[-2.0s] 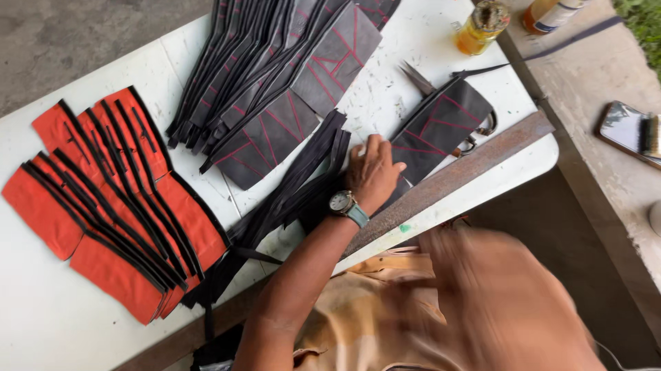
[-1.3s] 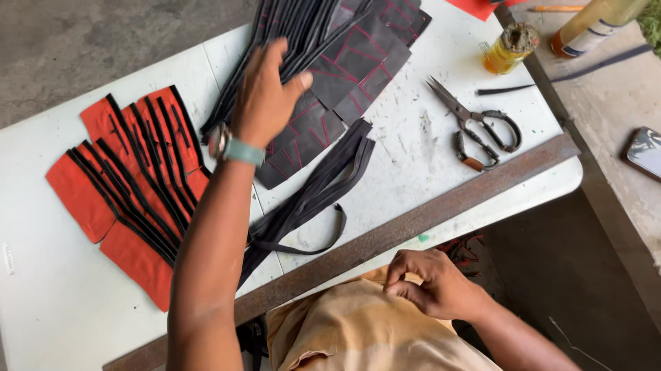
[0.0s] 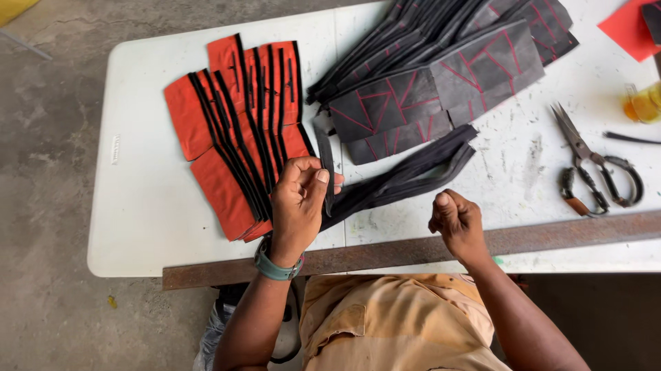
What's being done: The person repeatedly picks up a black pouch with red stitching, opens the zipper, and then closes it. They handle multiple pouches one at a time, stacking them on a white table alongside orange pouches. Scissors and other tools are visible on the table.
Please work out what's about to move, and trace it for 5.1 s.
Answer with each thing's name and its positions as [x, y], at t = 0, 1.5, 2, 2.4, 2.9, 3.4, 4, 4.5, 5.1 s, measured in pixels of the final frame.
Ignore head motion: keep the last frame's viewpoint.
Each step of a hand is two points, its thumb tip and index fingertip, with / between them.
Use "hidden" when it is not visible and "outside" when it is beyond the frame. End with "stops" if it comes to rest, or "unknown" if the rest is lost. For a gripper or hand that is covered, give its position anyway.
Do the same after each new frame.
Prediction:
black red-stitched panel with orange lining: [294, 136] [546, 281] [493, 214] [430, 206] [430, 204] [436, 196] [456, 200] [450, 203] [471, 188]
black zipper strip: [327, 196] [331, 200] [372, 217] [392, 216] [411, 217] hidden [513, 220] [483, 213] [525, 205]
left hand: [326, 174]/[328, 171] [285, 148]/[276, 127] [339, 130]/[343, 119] [375, 144]/[379, 119] [378, 149]/[388, 124] [419, 106]/[422, 103] [412, 135]/[421, 117] [426, 118]/[417, 123] [427, 152]/[435, 122]
right hand: [439, 197]/[438, 218] [507, 246]/[515, 230] [509, 206]/[517, 180] [441, 200]/[446, 166] [440, 194]/[446, 161] [427, 205]/[421, 165] [447, 200]/[442, 160] [443, 199]/[440, 161] [464, 192]/[468, 149]

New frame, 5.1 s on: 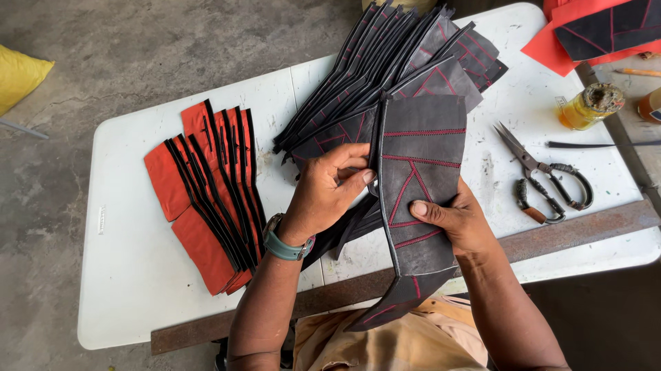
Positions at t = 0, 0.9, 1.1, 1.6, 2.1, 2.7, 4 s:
black red-stitched panel with orange lining: [418, 201] [415, 189] [415, 187] [415, 182] [418, 174] [413, 160] [406, 173]
black zipper strip: [372, 201] [368, 194] [369, 195] [368, 201] [369, 198] [369, 182] [373, 191]
left hand: [371, 173]/[374, 147] [367, 194]/[373, 170] [369, 197]/[375, 176] [369, 204]/[375, 186] [368, 212]/[372, 201] [365, 184]/[370, 180] [360, 207]/[367, 202]
right hand: [414, 205]/[417, 167] [407, 196]/[417, 154] [408, 193]/[420, 153] [409, 188]/[421, 149] [409, 180]/[425, 141] [396, 195]/[405, 163] [400, 188]/[412, 155]

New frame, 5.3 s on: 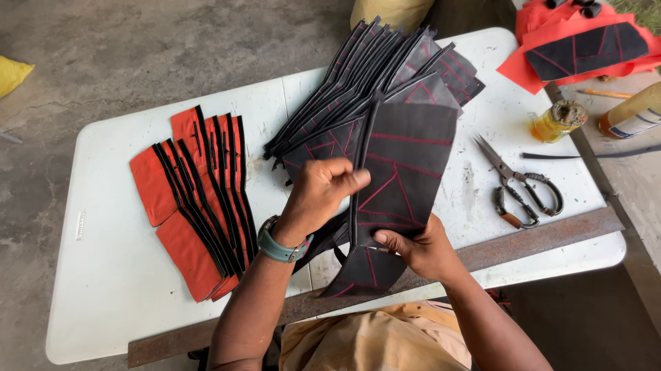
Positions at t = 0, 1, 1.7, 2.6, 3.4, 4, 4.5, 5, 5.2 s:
black red-stitched panel with orange lining: [395, 201] [371, 257] [378, 264] [486, 237] [441, 209] [452, 208] [449, 208] [440, 212] [439, 210]
black zipper strip: [353, 211] [388, 192] [402, 196] [445, 239] [419, 199] [430, 197] [427, 198] [416, 205] [414, 203]
left hand: [364, 169]/[349, 184] [392, 199]/[386, 194] [397, 212]/[391, 204] [425, 259]/[416, 255] [418, 205]/[424, 204] [428, 214]/[431, 203] [424, 215]/[430, 204] [414, 215]/[417, 209] [412, 218]/[418, 212]
right hand: [379, 237]/[378, 222] [397, 196]/[424, 171] [422, 203]/[440, 175] [551, 172]/[609, 127] [448, 233]/[442, 225] [450, 232]/[440, 225] [443, 237]/[436, 226] [438, 237]/[431, 226] [435, 232]/[429, 223]

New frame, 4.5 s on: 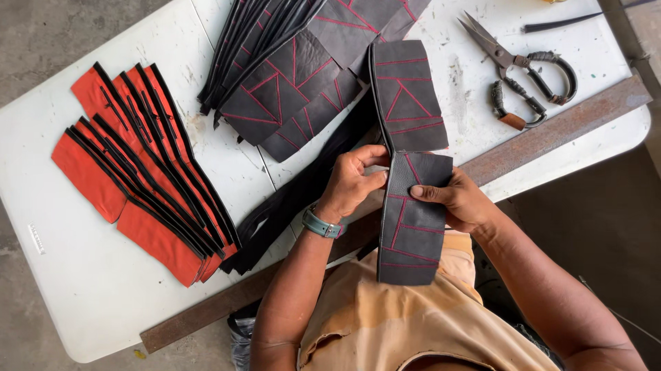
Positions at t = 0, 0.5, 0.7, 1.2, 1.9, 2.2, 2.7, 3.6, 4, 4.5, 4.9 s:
black red-stitched panel with orange lining: [417, 155] [407, 161] [407, 160] [407, 159] [398, 141] [397, 143] [395, 144] [391, 145] [395, 139] [389, 142] [389, 149]
black zipper strip: [389, 147] [378, 159] [375, 157] [375, 159] [365, 142] [364, 144] [363, 145] [359, 147] [364, 139] [364, 140] [365, 147]
left hand: [388, 173]/[393, 156] [377, 175]/[380, 165] [375, 179]/[381, 169] [374, 175]/[379, 172] [359, 175]/[368, 157] [358, 179]/[364, 160] [359, 188]/[367, 172] [354, 213]/[359, 197] [352, 227]/[357, 212] [355, 203]/[355, 215] [357, 240]/[360, 223]
right hand: [415, 191]/[407, 176] [410, 193]/[402, 177] [404, 189]/[398, 176] [404, 188]/[401, 176] [401, 197]/[393, 176] [398, 198]/[390, 175] [394, 201]/[386, 180] [386, 200]/[381, 181] [387, 195]/[384, 177] [391, 206]/[378, 192] [386, 229]/[379, 210]

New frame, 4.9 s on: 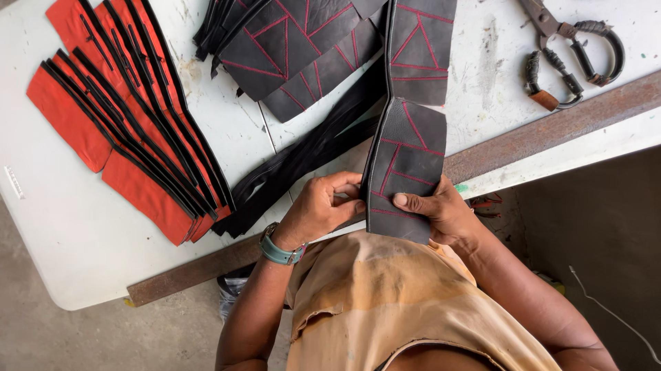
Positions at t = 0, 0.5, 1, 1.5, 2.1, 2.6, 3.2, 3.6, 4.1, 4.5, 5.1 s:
black red-stitched panel with orange lining: [416, 106] [415, 107] [420, 105] [422, 98] [419, 106] [416, 104] [430, 191] [440, 215] [453, 188] [436, 175] [436, 178]
black zipper strip: [388, 101] [388, 98] [391, 96] [391, 90] [390, 100] [385, 98] [421, 160] [412, 183] [425, 166] [424, 151] [407, 167]
left hand: [367, 205]/[372, 187] [361, 214]/[367, 194] [362, 226]/[364, 194] [363, 212]/[364, 199] [368, 193]/[351, 210] [383, 124]/[382, 134] [413, 176]/[400, 178] [414, 189]/[403, 183] [394, 175]/[379, 173] [349, 179]/[337, 182] [370, 187]/[359, 166]
right hand: [400, 196]/[393, 174] [396, 193]/[392, 170] [393, 190]/[392, 170] [387, 188]/[392, 167] [392, 195]/[387, 172] [391, 200]/[388, 169] [455, 213]/[459, 132] [422, 199]/[438, 183] [441, 173]/[448, 162] [440, 154]/[449, 149] [415, 172]/[421, 160]

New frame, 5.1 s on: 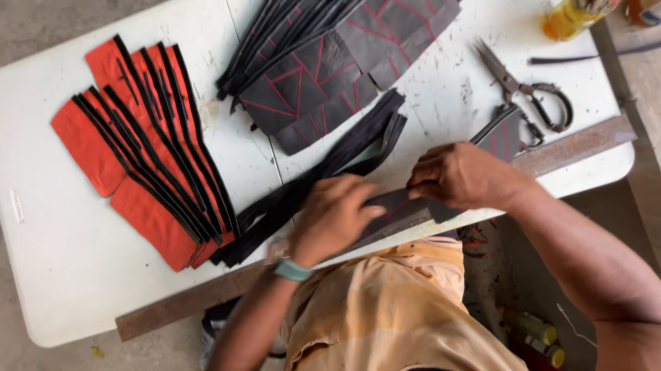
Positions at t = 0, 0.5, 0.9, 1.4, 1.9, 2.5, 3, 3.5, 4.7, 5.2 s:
black red-stitched panel with orange lining: [429, 201] [448, 200] [412, 170] [397, 169] [397, 168] [394, 173] [397, 169] stops
black zipper strip: [403, 192] [431, 187] [396, 157] [381, 160] [381, 158] [379, 164] [387, 155] [382, 161] [385, 154] [389, 152]
left hand: [371, 209]/[361, 191] [387, 208]/[375, 207] [323, 202]/[300, 212] [384, 187]/[377, 164] [383, 189]/[376, 161] [383, 191]/[374, 162] [374, 166]/[372, 170] [376, 165]/[366, 170] [382, 167]/[375, 165] [383, 164]/[381, 158]
right hand: [411, 196]/[414, 187] [442, 194]/[449, 183] [420, 174]/[416, 137] [399, 192]/[392, 161] [401, 193]/[388, 173] [402, 195]/[389, 174] stops

